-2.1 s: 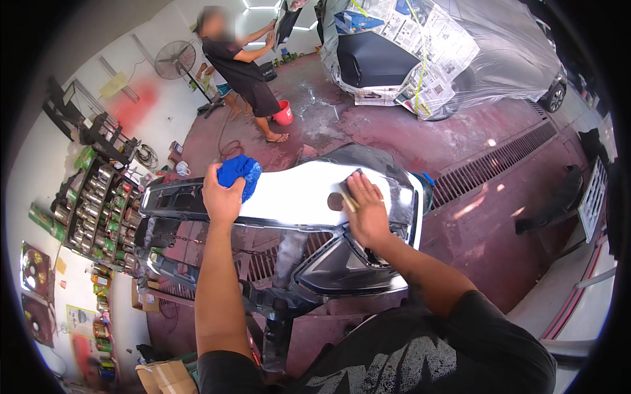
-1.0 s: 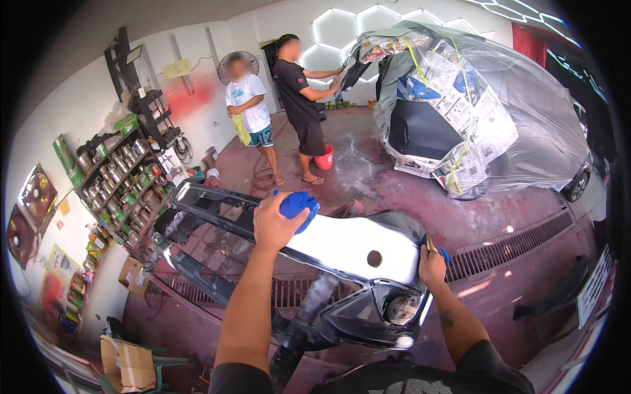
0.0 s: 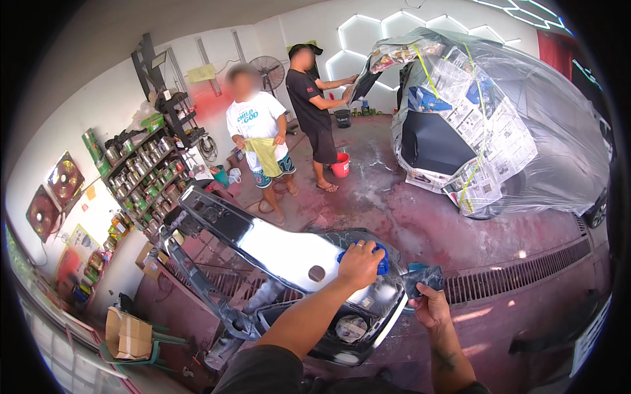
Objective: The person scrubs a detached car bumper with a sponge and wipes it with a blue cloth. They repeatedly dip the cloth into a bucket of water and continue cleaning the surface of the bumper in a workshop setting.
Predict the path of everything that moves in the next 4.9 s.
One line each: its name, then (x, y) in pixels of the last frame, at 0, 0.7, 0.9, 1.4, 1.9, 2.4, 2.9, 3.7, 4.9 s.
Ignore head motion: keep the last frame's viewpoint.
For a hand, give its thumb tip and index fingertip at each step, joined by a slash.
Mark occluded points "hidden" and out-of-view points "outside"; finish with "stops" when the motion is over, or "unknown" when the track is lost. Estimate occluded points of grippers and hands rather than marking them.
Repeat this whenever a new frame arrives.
blue cloth: (375, 259) (315, 225) (272, 210) (252, 204) (252, 203) (251, 203) (259, 199) stops
black and yellow sanding sponge: (424, 280) (368, 234) (325, 255) (249, 245) (267, 240) (281, 247) (304, 274) (278, 260) (258, 243)
left hand: (374, 265)/(378, 257) (314, 231)/(306, 218) (276, 215)/(267, 204) (253, 207)/(246, 194) stops
right hand: (419, 285)/(421, 276) (369, 238)/(367, 228) (334, 259)/(325, 235) (255, 254)/(261, 232) (269, 249)/(279, 228) (275, 268)/(282, 244) (294, 290)/(296, 264) (278, 284)/(276, 258) (256, 261)/(263, 240)

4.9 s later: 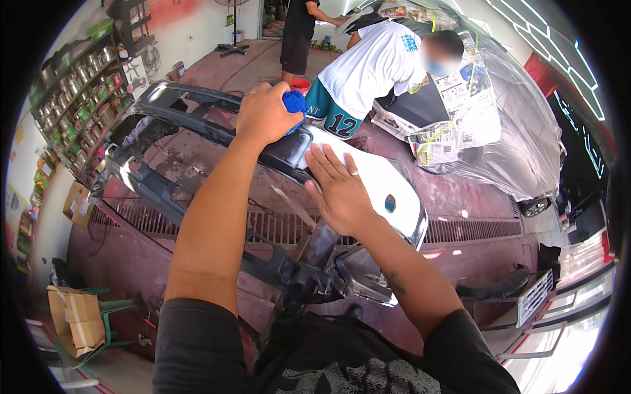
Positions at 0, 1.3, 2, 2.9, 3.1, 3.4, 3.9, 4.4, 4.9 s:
blue cloth: (294, 103) (272, 105) (266, 103) (327, 129) (390, 180) (367, 167) (307, 121) (310, 123) (319, 126)
black and yellow sanding sponge: (311, 161) (360, 161) (364, 221) (462, 264) (436, 244) (418, 234) (407, 232) (388, 219) (381, 219)
left hand: (296, 114)/(285, 94) (279, 106)/(267, 87) (271, 104)/(258, 87) (329, 139)/(323, 122) (387, 189)/(391, 174) (360, 173)/(361, 157) (319, 121)/(291, 103) (319, 123)/(296, 106) (328, 126)/(305, 108)
right hand: (310, 186)/(314, 158) (350, 175)/(359, 155) (354, 236)/(372, 212) (465, 261)/(466, 258) (435, 242)/(438, 238) (417, 241)/(418, 229) (396, 238)/(408, 226) (379, 225)/(392, 212) (368, 223)/(383, 211)

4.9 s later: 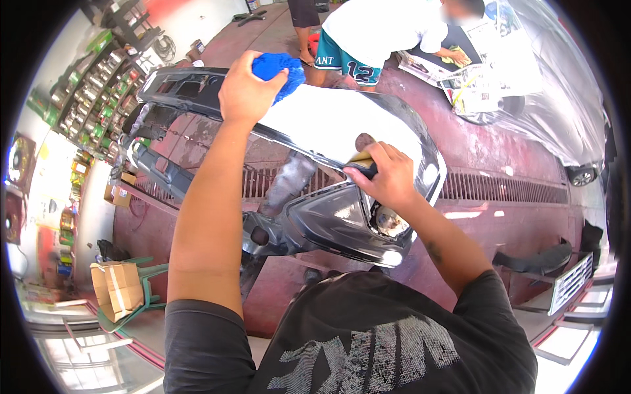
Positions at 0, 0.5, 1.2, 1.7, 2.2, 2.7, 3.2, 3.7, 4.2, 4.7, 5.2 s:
blue cloth: (278, 72) (281, 70) (290, 73) (373, 107) (418, 195) (486, 190) (466, 176) (420, 174) (412, 174) (406, 175) (404, 176)
black and yellow sanding sponge: (362, 164) (329, 144) (452, 199) (469, 289) (495, 278) (485, 222) hidden hidden hidden hidden hidden
left hand: (285, 71)/(261, 59) (289, 71)/(265, 57) (292, 79)/(279, 58) (367, 121)/(376, 99) (419, 204)/(426, 198) (489, 201)/(488, 186) (430, 242)/(422, 246) (406, 238)/(390, 232) (405, 217)/(394, 209) (405, 211)/(397, 204) (402, 215)/(394, 210)
right hand: (347, 169)/(362, 154) (323, 153)/(341, 136) (435, 197)/(451, 199) (476, 288)/(478, 289) (499, 274)/(501, 274) (490, 215)/(481, 215) (466, 164)/(459, 166) (416, 167)/(413, 162) (403, 172)/(402, 168) (406, 173)/(401, 163) (404, 162)/(404, 156)

